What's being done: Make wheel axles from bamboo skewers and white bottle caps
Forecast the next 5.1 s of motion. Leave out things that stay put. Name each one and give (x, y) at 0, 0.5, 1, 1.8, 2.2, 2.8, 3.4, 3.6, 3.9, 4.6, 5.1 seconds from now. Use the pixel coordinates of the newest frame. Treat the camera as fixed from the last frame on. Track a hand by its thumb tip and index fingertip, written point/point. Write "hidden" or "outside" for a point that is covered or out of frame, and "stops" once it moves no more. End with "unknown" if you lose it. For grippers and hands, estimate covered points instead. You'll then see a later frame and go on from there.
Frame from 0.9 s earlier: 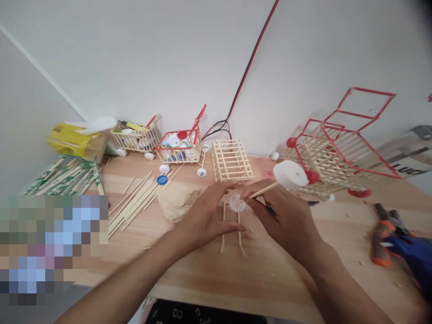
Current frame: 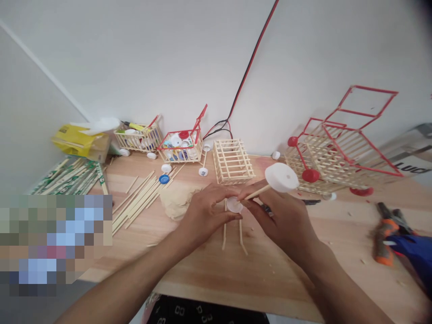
bamboo axle with two white bottle-cap wheels: (257, 193) (255, 193) (260, 191) (254, 189) (256, 187) (254, 189) (252, 189) (252, 188) (260, 181) (263, 182) (266, 189)
left hand: (241, 217)/(243, 195) (242, 215)/(242, 196) (243, 221)/(247, 189) (241, 214)/(239, 196) (241, 216)/(239, 185) (238, 212)/(239, 193) (240, 211)/(241, 193) (239, 211)/(241, 193) (244, 219)/(240, 182) (237, 211)/(246, 196) (236, 213)/(250, 210)

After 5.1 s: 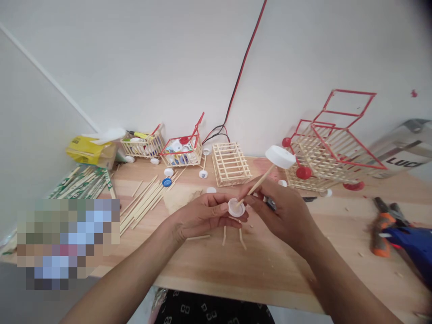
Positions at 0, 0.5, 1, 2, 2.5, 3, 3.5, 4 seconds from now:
bamboo axle with two white bottle-cap wheels: (258, 184) (256, 186) (259, 177) (271, 172) (290, 209) (252, 232) (245, 229) (246, 226)
left hand: (231, 207)/(245, 205) (232, 208)/(244, 205) (233, 203)/(244, 186) (224, 189)/(232, 195) (230, 195)/(234, 193) (239, 215)/(243, 190) (236, 209)/(240, 196) (234, 199)/(238, 187)
right hand: (248, 196)/(244, 200) (247, 197)/(244, 202) (250, 190)/(248, 196) (270, 177)/(261, 176) (291, 217)/(282, 220) (262, 240)/(257, 246) (256, 238)/(252, 245) (255, 236)/(257, 246)

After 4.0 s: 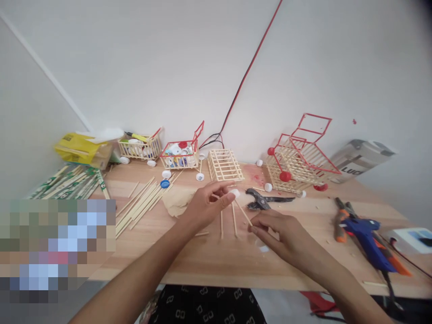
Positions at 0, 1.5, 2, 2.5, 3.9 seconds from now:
bamboo axle with two white bottle-cap wheels: (246, 217) (249, 169) (249, 173) (250, 174) (251, 176)
short bamboo skewer: (200, 234) (200, 234) (200, 234) (200, 234) (255, 220)
left hand: (235, 195)/(237, 186) (194, 202)/(198, 200) (174, 238)/(181, 232) (169, 238)/(175, 245) outside
right hand: (252, 227)/(253, 237) (249, 176)/(252, 172) (250, 177)/(253, 173) (250, 173)/(253, 172) (250, 232)/(247, 237)

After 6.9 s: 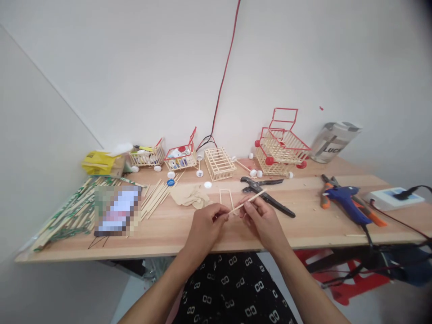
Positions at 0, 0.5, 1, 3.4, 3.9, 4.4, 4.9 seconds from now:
short bamboo skewer: (246, 202) (243, 206) (247, 198) (232, 211) stops
white bottle cap: (208, 184) (208, 184) (211, 185) (226, 220) stops
blue hot glue gun: (346, 200) (346, 200) (346, 200) hidden (270, 224) (267, 223) (263, 222)
left hand: (227, 217)/(232, 215) (223, 222)/(228, 224) (211, 187)/(211, 182) (235, 232)/(225, 216) (233, 228)/(224, 218) stops
right hand: (246, 201)/(242, 205) (247, 202)/(241, 206) (249, 200)/(245, 193) unknown

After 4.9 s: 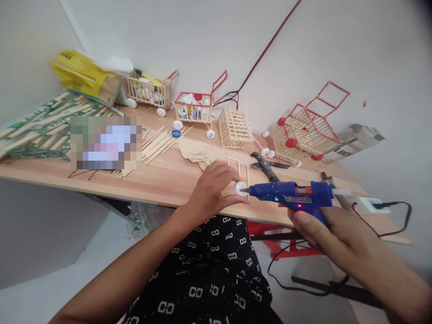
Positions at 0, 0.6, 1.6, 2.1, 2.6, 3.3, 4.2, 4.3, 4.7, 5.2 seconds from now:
right hand: (294, 212)/(311, 237) (295, 209)/(317, 234) (294, 210)/(317, 236) (297, 210)/(321, 235) (297, 210)/(325, 238) (296, 210)/(326, 236) (293, 210)/(319, 234) (293, 210)/(324, 236) (295, 207)/(326, 233) (296, 209)/(329, 235)

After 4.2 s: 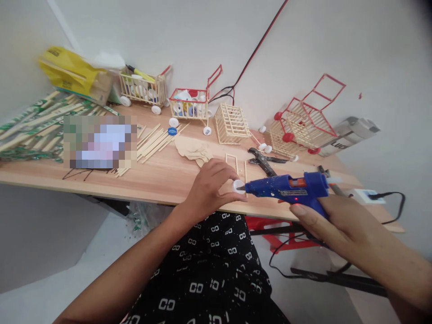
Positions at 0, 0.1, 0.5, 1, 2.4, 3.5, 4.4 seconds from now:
right hand: (289, 203)/(315, 225) (289, 203)/(319, 227) (290, 200)/(322, 224) (292, 202)/(324, 226) (289, 202)/(320, 225) (289, 201)/(322, 224) (291, 201)/(325, 224)

